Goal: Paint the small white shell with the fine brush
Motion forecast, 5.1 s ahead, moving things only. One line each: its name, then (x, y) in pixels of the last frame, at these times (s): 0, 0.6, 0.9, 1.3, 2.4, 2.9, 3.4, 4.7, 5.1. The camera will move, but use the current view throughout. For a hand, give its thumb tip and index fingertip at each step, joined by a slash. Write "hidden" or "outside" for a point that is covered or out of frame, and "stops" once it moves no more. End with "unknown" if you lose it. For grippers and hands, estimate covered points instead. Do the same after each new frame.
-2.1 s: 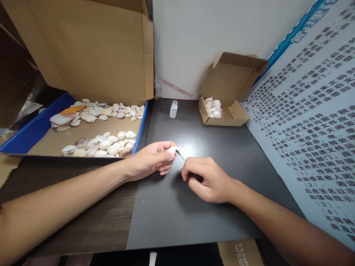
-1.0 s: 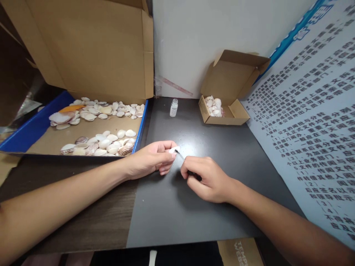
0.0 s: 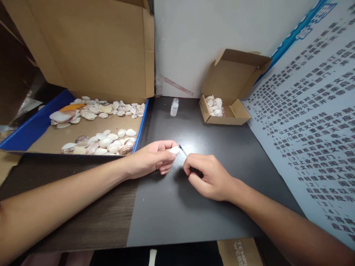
small white shell: (175, 150) (175, 150) (176, 150) (174, 151) (175, 153) (175, 153) (175, 152) (179, 157) (180, 157)
fine brush with black cap handle: (186, 156) (187, 155) (188, 154) (185, 158) (183, 163) (185, 159) (186, 158) (195, 154) (191, 154)
left hand: (182, 157)/(173, 157) (183, 157)/(173, 157) (183, 157)/(173, 157) (182, 157)/(174, 157) (182, 160)/(175, 158) (183, 158)/(175, 158) (185, 157)/(175, 157) (185, 159)/(179, 162) (185, 158)/(180, 162)
right hand: (194, 176)/(191, 179) (194, 176)/(190, 180) (194, 175)/(190, 179) (193, 181)/(187, 182) (189, 180)/(183, 183) (192, 176)/(187, 177) (193, 174)/(188, 177) (187, 162)/(187, 162) (184, 164)/(185, 168)

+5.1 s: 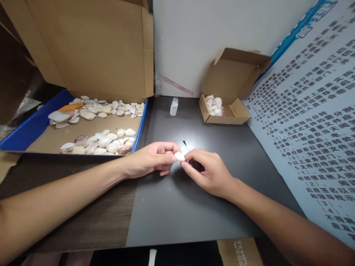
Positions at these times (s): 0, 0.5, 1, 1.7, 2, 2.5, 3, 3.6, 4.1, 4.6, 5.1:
small white shell: (179, 157) (178, 149) (177, 151) (176, 152) (176, 153) (177, 153) (177, 154) stops
fine brush with black cap handle: (190, 154) (187, 159) (189, 162) (187, 159) (187, 159) (187, 163) (186, 160) (187, 160) (184, 167) (186, 165) (187, 161)
left hand: (185, 157)/(179, 162) (182, 148)/(178, 153) (180, 149)/(175, 153) (179, 150)/(174, 154) (179, 151)/(174, 154) (180, 152)/(174, 154) (179, 154)/(175, 156) (180, 156)/(175, 157) (180, 154)/(176, 156) (180, 154)/(176, 157) (180, 157)/(175, 159)
right hand: (183, 163)/(185, 167) (187, 171)/(195, 179) (187, 170)/(202, 181) (186, 171)/(195, 179) (186, 174)/(192, 182) (187, 175)/(197, 185) (185, 169)/(195, 179) (186, 170)/(197, 180) (183, 177)/(197, 185) (185, 175)/(198, 184) (187, 173)/(199, 183)

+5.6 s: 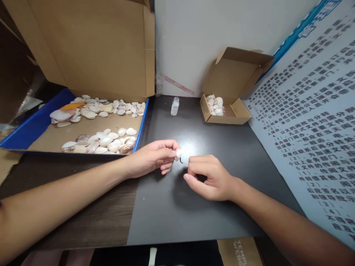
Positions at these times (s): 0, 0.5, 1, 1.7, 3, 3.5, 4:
fine brush with black cap handle: (187, 165) (187, 166) (189, 156) (190, 159) (189, 158) (190, 160) (190, 161)
right hand: (186, 176)/(200, 184) (187, 176)/(199, 185) (188, 166)/(197, 176) (189, 169)/(200, 180) (188, 167)/(198, 177) (188, 170)/(200, 180) (190, 171)/(203, 182)

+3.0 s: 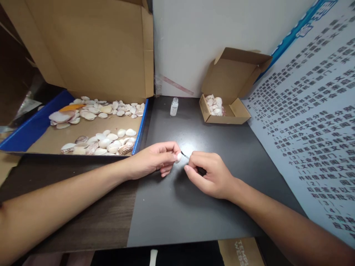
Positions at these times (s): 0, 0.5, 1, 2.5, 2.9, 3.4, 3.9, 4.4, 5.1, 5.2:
right hand: (187, 168)/(198, 178) (187, 171)/(200, 180) (189, 172)/(203, 182) (188, 172)/(199, 182) (192, 170)/(205, 182) (188, 169)/(201, 179) (190, 172)/(202, 182) (188, 172)/(200, 181) (189, 171)/(202, 182) (190, 168)/(203, 180)

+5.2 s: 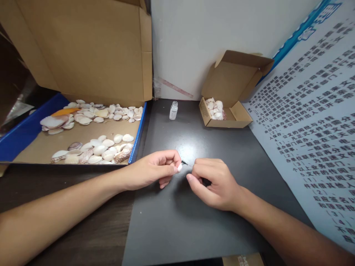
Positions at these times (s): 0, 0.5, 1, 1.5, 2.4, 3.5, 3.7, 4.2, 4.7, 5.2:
fine brush with black cap handle: (191, 166) (190, 175) (192, 167) (190, 172) (191, 168) (188, 175) (192, 168) (192, 171) (190, 170) (196, 159)
right hand: (190, 178)/(205, 191) (191, 181)/(206, 195) (190, 179)/(205, 193) (190, 181)/(204, 192) (189, 179)/(203, 191) (189, 184)/(204, 195) (190, 179)/(206, 190) (191, 179)/(207, 191) (190, 179)/(206, 191) (192, 170)/(207, 183)

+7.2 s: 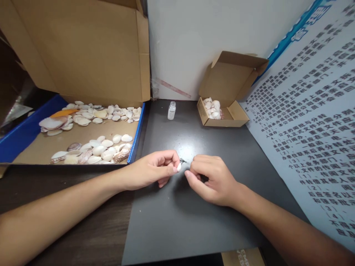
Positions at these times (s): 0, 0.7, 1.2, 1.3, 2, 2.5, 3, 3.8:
fine brush with black cap handle: (190, 164) (192, 163) (189, 173) (191, 164) (190, 168) (187, 171) (187, 172) (190, 166)

